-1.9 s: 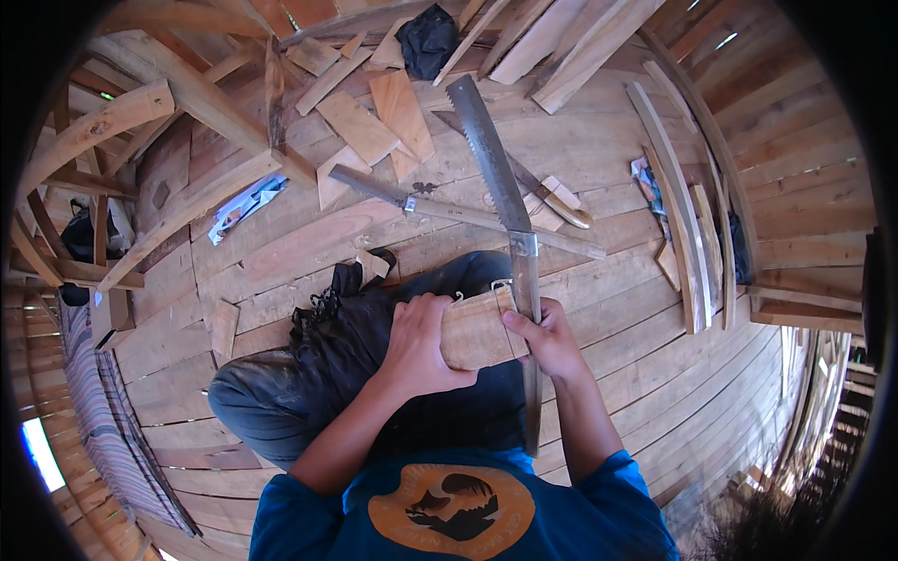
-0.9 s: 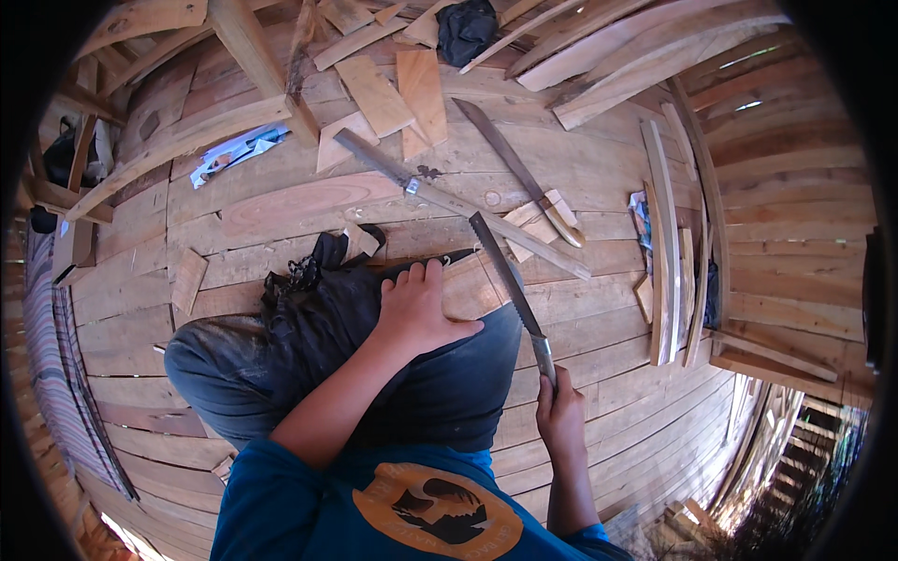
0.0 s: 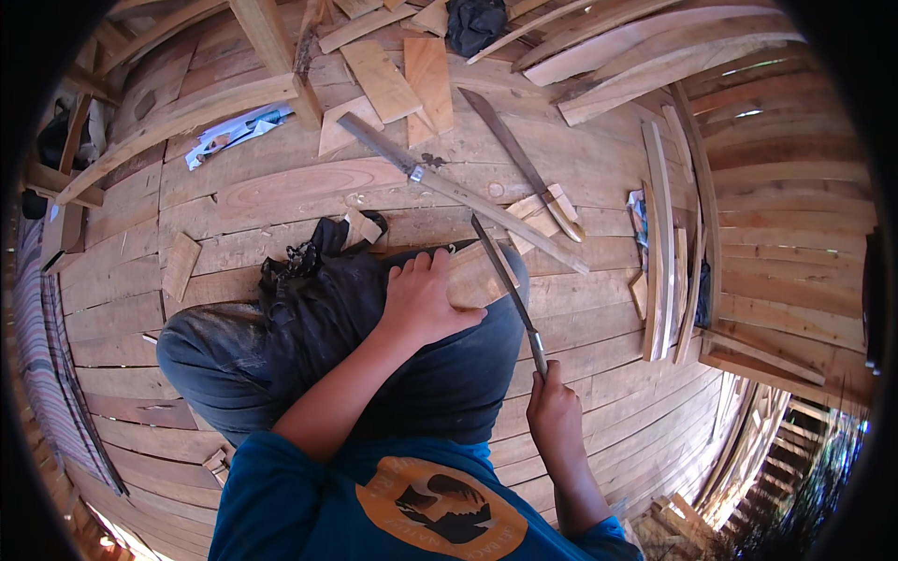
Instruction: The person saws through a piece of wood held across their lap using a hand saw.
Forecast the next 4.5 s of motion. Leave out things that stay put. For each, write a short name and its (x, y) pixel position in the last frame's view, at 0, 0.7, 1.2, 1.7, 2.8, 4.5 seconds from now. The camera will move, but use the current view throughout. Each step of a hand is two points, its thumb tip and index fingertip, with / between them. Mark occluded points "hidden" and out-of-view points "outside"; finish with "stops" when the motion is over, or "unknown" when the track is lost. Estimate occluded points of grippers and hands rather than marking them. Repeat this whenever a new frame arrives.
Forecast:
long-handled hand saw: (532, 331) (526, 314) (533, 314) (539, 315) (550, 325) (545, 338)

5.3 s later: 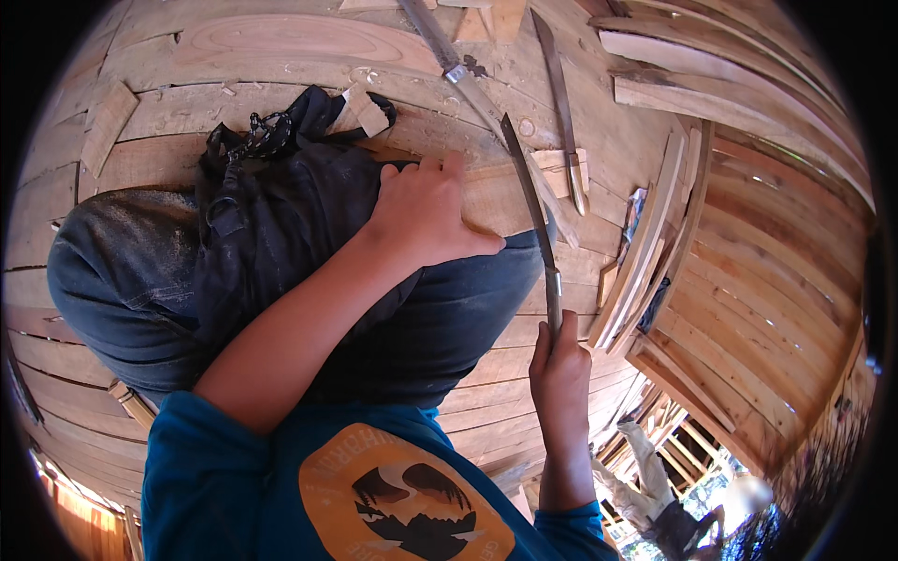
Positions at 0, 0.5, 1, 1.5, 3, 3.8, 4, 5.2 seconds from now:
long-handled hand saw: (551, 268) (545, 267) (548, 256) (550, 267) (556, 274) (554, 284) (552, 295) (465, 208)
short wooden board with a cut line: (487, 201) (484, 201) (487, 200) (489, 206) (485, 196) (487, 209) (489, 216) (411, 86)
left hand: (484, 244)/(448, 168) (483, 245)/(446, 173) (483, 244)/(447, 171) (482, 249)/(452, 171) (481, 235)/(448, 164) (480, 248)/(448, 175) (482, 256)/(452, 180) (389, 144)/(370, 53)
right hand: (544, 331)/(554, 325) (538, 332)/(548, 328) (540, 318)/(549, 314) (541, 332)/(551, 325) (552, 338)/(562, 332) (547, 346)/(556, 338) (541, 358)/(550, 350) (455, 279)/(448, 278)

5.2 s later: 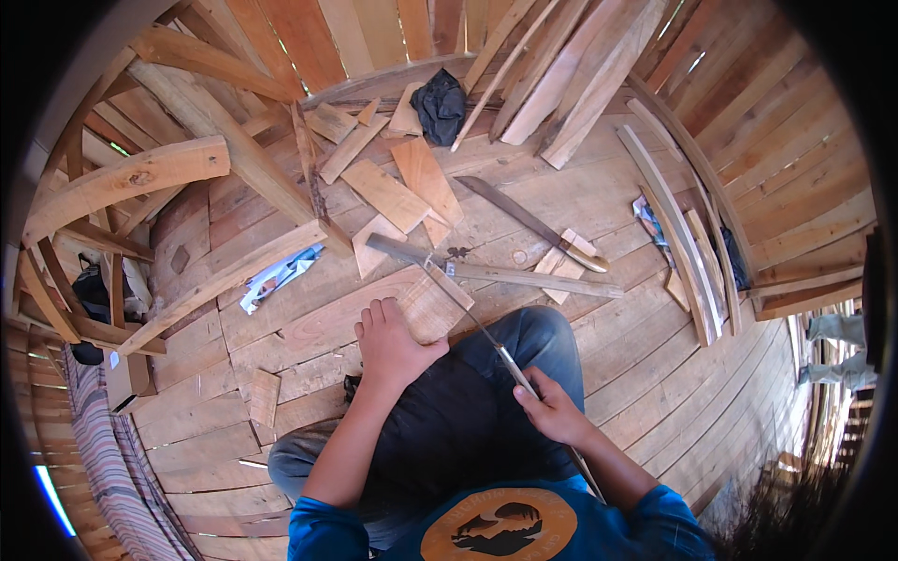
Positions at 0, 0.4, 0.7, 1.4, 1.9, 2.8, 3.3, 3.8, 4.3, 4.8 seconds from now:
long-handled hand saw: (500, 349) (494, 330) (515, 345) (524, 355) (522, 268) (486, 252) (480, 268) (505, 273) (580, 379) (570, 381)
short wooden board with a cut line: (428, 309) (425, 304) (424, 300) (423, 296) (458, 330) (475, 348) (465, 340) (467, 335) (504, 351) (500, 354)
left hand: (440, 344)/(397, 307) (436, 333)/(400, 303) (434, 334)/(404, 303) (433, 335)/(411, 300) (456, 366)/(424, 307) (479, 384)/(450, 321) (467, 374)/(436, 316) (465, 375)/(434, 321) (504, 384)/(475, 348) (502, 386)/(474, 352)
right hand: (516, 390)/(519, 391) (514, 367)/(519, 383) (534, 370)/(540, 395) (541, 377)/(549, 394) (504, 332)/(523, 341) (488, 311)/(483, 314) (482, 313)/(492, 317) (512, 318)/(509, 326) (583, 405)/(582, 397) (579, 405)/(585, 407)

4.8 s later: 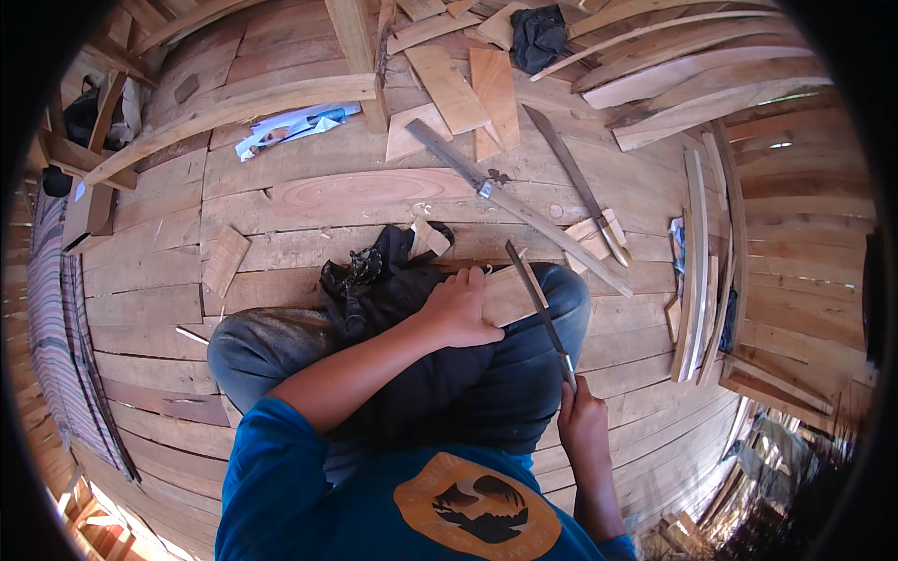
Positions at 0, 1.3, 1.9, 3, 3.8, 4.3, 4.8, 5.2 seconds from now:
long-handled hand saw: (564, 355) (531, 297) (485, 246) (469, 225) (460, 213) (487, 214) (375, 313) (395, 322)
short wooden board with a cut line: (502, 297) (477, 261) (405, 204) (367, 183) (347, 175) (356, 171) (274, 291) (279, 298)
left hand: (493, 331)/(476, 284) (468, 299)/(446, 244) (402, 245)/(365, 195) (372, 226)/(333, 179) (361, 222)/(321, 172) (362, 221)/(320, 169) (293, 326)/(241, 287) (293, 328)/(246, 300)
right hand: (565, 384)/(568, 387) (537, 346)/(544, 348) (501, 305)/(508, 300) (491, 280)/(500, 267) (487, 273)/(495, 262) (499, 279)/(506, 267) (402, 349)/(413, 355) (412, 350)/(424, 376)

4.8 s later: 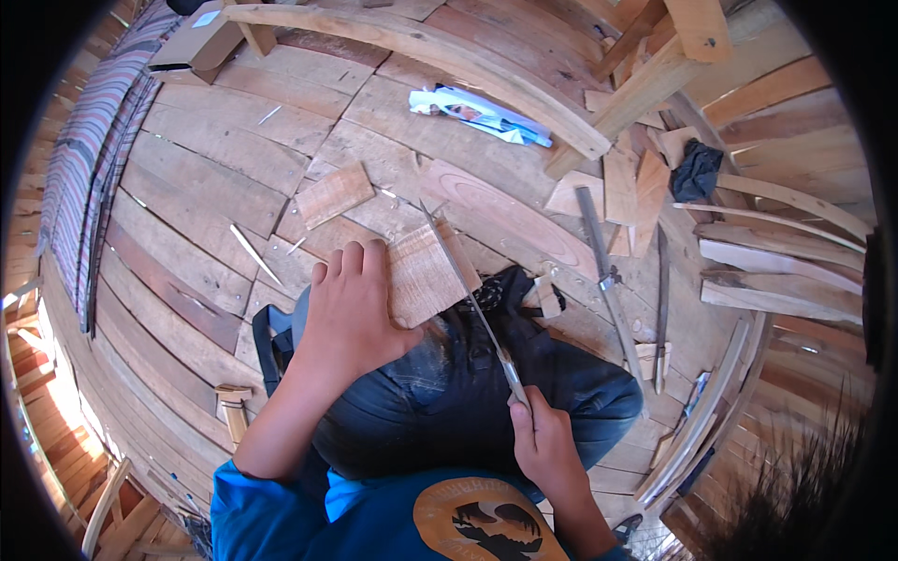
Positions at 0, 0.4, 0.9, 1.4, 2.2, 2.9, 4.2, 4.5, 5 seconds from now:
long-handled hand saw: (502, 353) (510, 367) (464, 371) (462, 357) (475, 367) (469, 345) (467, 345) (459, 319) (466, 336)
short wooden board with a cut line: (418, 278) (415, 285) (379, 301) (370, 287) (368, 285) (360, 277) (373, 282) (364, 273) (362, 276)
left hand: (417, 323)/(381, 250) (411, 323)/(373, 265) (382, 338)/(335, 277) (394, 326)/(332, 265) (391, 317)/(329, 265) (378, 314)/(324, 260) (379, 320)/(331, 259) (369, 313)/(322, 257) (371, 318)/(324, 257)
right hand: (518, 400)/(516, 406) (518, 402)/(508, 425) (479, 407)/(472, 432) (473, 395)/(474, 425) (485, 406)/(486, 434) (488, 389)/(493, 422) (481, 388)/(488, 424) (475, 363)/(486, 402) (480, 379)/(493, 415)

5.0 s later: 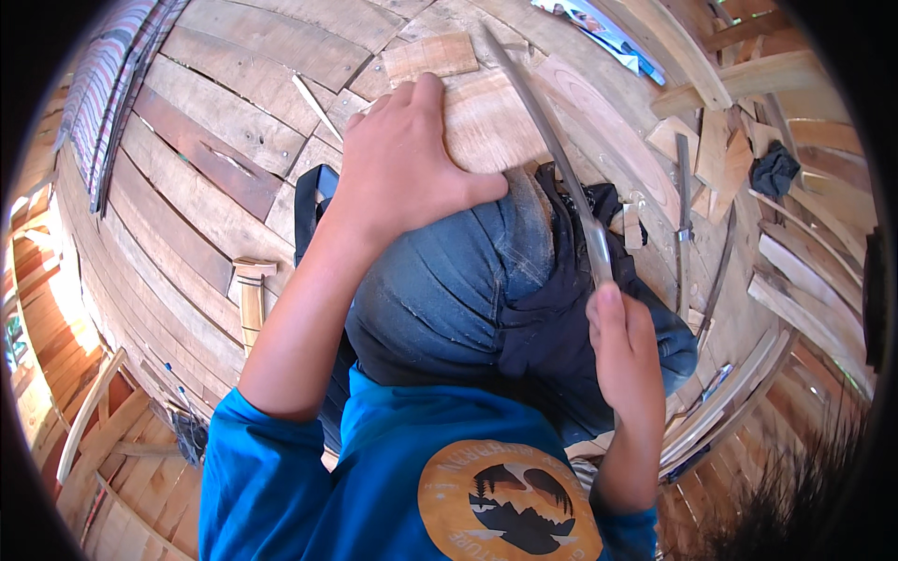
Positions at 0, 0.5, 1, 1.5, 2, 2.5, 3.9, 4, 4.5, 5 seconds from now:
long-handled hand saw: (592, 224) (600, 242) (603, 253) (604, 248) (599, 242) (586, 218) (566, 167) (579, 188) (588, 216) (603, 267)
right hand: (603, 277)/(595, 327) (610, 292)/(599, 340) (612, 299)/(599, 347) (612, 300)/(598, 345) (605, 294)/(591, 340) (600, 272)/(589, 323) (585, 222)/(583, 281) (593, 241)/(587, 297) (600, 267)/(591, 319) (605, 309)/(595, 355)

